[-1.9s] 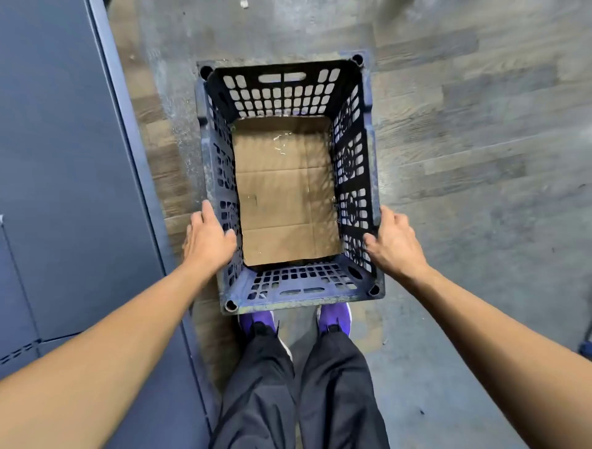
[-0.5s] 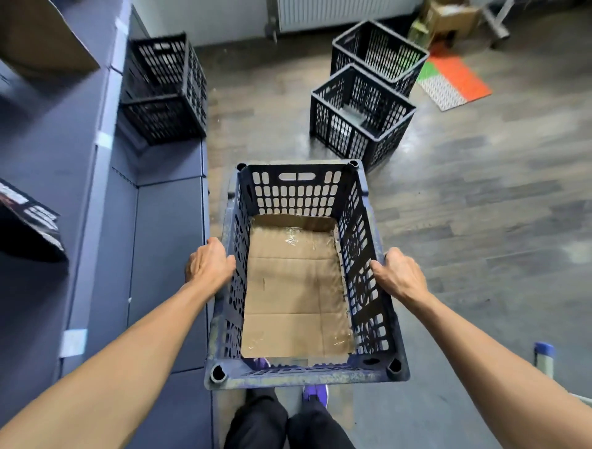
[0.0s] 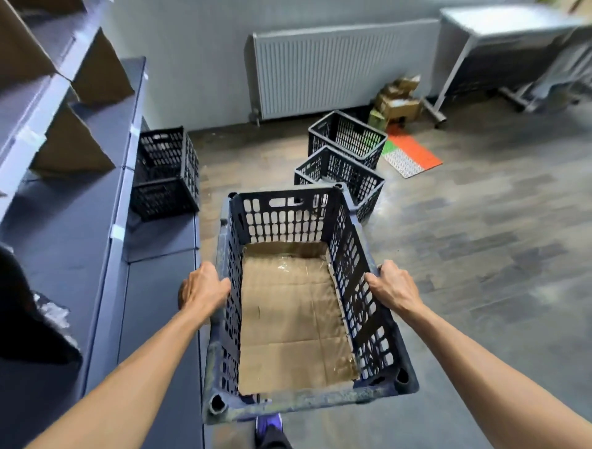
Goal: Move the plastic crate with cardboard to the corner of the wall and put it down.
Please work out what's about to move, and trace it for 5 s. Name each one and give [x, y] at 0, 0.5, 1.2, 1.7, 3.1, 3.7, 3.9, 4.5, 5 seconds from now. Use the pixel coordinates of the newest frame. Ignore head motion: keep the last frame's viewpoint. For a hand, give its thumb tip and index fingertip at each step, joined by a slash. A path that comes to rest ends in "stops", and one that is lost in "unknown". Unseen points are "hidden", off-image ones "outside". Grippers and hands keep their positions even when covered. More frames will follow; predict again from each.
plastic crate with cardboard lining: [298, 301] [297, 258] [298, 181] [266, 139] [233, 72] [223, 55] [222, 50] [210, 44] [203, 56]
left hand: [217, 278]/[212, 282] [219, 225]/[214, 226] [231, 156]/[223, 160] [211, 116]/[202, 119] [191, 61]/[185, 60] [185, 45]/[180, 41] [185, 43]/[180, 38] [179, 49]/[175, 45] [180, 64]/[178, 65]
right hand: [370, 273]/[382, 278] [370, 218]/[378, 226] [352, 145]/[361, 149] [317, 110]/[322, 112] [266, 48]/[271, 54] [253, 37]/[257, 42] [249, 32]/[253, 38] [231, 29]/[236, 32] [220, 42]/[225, 45]

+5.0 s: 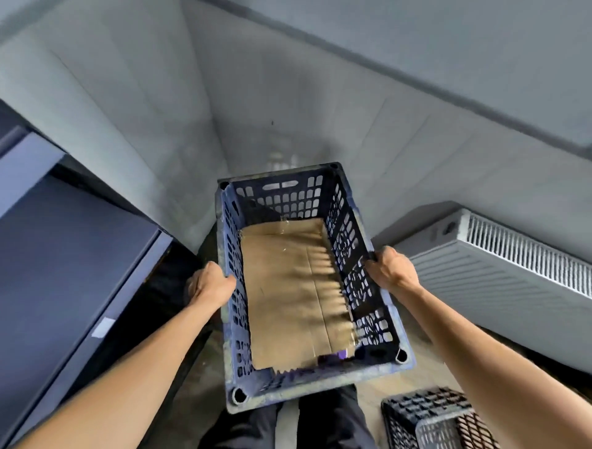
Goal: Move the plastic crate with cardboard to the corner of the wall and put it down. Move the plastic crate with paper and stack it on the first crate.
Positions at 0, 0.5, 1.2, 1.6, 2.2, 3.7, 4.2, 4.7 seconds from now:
plastic crate with cardboard lining: [298, 285] [311, 264] [303, 261] [302, 255] [304, 254] [313, 251] [317, 254] [290, 234]
left hand: [231, 276]/[222, 284] [260, 279]/[254, 286] [278, 288]/[278, 294] [296, 283]/[295, 291] [296, 293]/[293, 283] [313, 292]/[311, 287] [328, 300]/[328, 292] [360, 369]/[363, 356]
right hand: [369, 259]/[377, 264] [357, 234]/[363, 234] [328, 235]/[334, 238] [325, 238]/[327, 229] [322, 284]/[321, 275] [335, 303]/[331, 296] [342, 311]/[341, 301] [373, 386]/[377, 371]

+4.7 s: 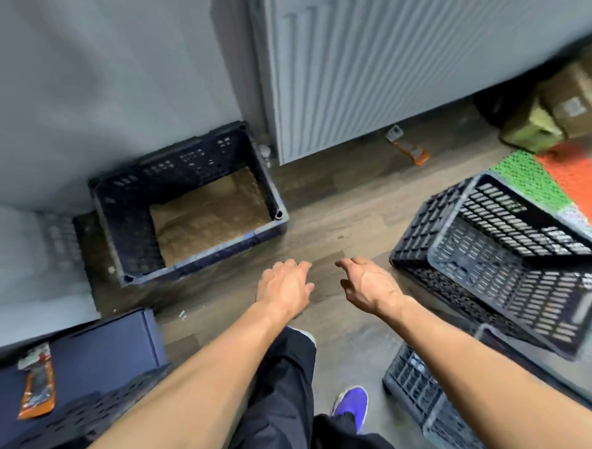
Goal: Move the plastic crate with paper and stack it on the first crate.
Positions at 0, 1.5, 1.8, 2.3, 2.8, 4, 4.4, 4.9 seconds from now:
plastic crate with paper sheet: [444, 398] [444, 398] [444, 398] [469, 374] [481, 386] [445, 372] [366, 312] [248, 251]
left hand: [312, 281]/[308, 261] outside outside outside outside outside outside outside
right hand: [343, 281]/[339, 259] outside outside outside outside outside outside [305, 445]/[306, 420]

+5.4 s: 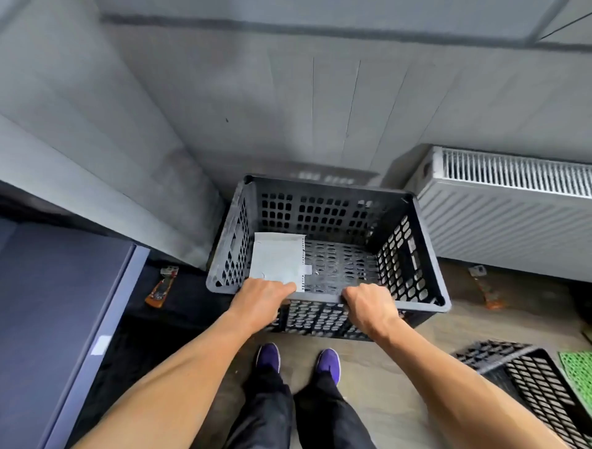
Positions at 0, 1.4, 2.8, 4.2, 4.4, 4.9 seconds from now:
plastic crate with paper sheet: [322, 255] [314, 214] [314, 210] [334, 210] [334, 210] [321, 208]
left hand: [269, 296]/[286, 291] [265, 255]/[272, 249] [315, 258]/[311, 259] [240, 254]/[257, 244] [253, 259]/[256, 242] [284, 273]/[290, 251]
right hand: [349, 299]/[349, 299] [319, 262]/[323, 259] [364, 275]/[355, 269] [276, 258]/[277, 250] [276, 264]/[276, 249] [324, 280]/[321, 255]

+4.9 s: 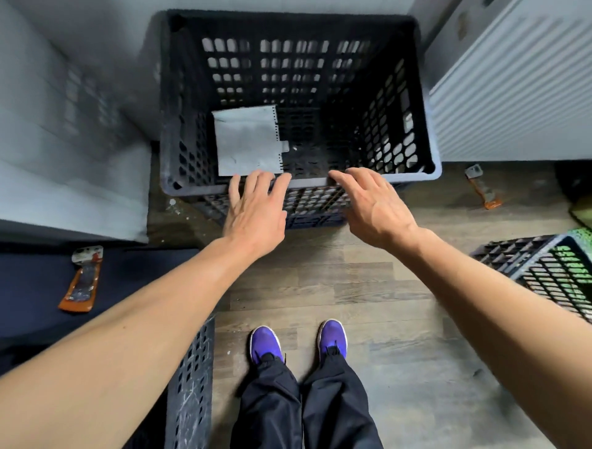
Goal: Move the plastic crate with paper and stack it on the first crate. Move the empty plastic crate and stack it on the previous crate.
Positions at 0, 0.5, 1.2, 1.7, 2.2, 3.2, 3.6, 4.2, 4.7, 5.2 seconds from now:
plastic crate with paper sheet: [296, 116] [213, 126] stops
empty black plastic crate: [546, 278] [546, 278] [546, 278] [546, 278] [546, 278] [550, 317] [576, 331] outside outside outside
left hand: [282, 212]/[285, 172] [366, 238]/[366, 171] [530, 272]/[527, 233] [576, 352]/[583, 326] [535, 356]/[549, 343] [507, 332]/[514, 335] [553, 336]/[553, 330] outside outside outside
right hand: [351, 209]/[337, 170] [410, 225]/[409, 170] [556, 279]/[545, 245] outside [581, 408]/[582, 391] [542, 375]/[537, 359] outside/[590, 378] outside outside outside

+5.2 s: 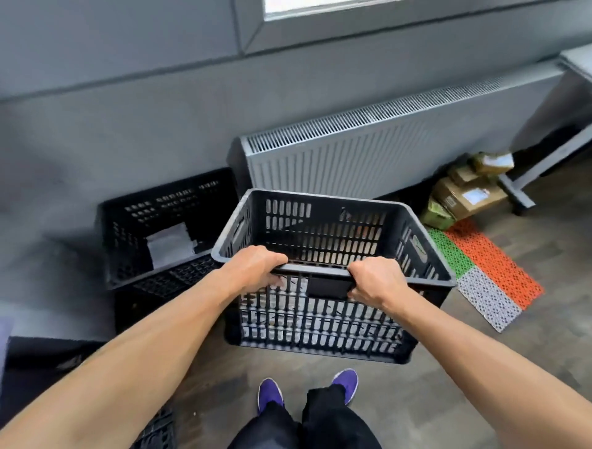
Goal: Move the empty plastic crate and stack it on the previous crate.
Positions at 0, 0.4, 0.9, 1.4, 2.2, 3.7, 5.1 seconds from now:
empty black plastic crate: [328, 273] [330, 271] [292, 249] [242, 221] [141, 205] [134, 180] [138, 180]
left hand: [285, 281]/[275, 269] [276, 287]/[261, 277] [217, 272]/[213, 264] [165, 269]/[170, 264] [82, 256]/[77, 250] [93, 244]/[101, 238] [176, 216]/[182, 212]
right hand: [354, 286]/[357, 279] [355, 287]/[359, 278] [318, 269]/[321, 259] [275, 240]/[280, 229] [172, 226]/[175, 211] [163, 225]/[173, 212] [235, 198]/[216, 193]

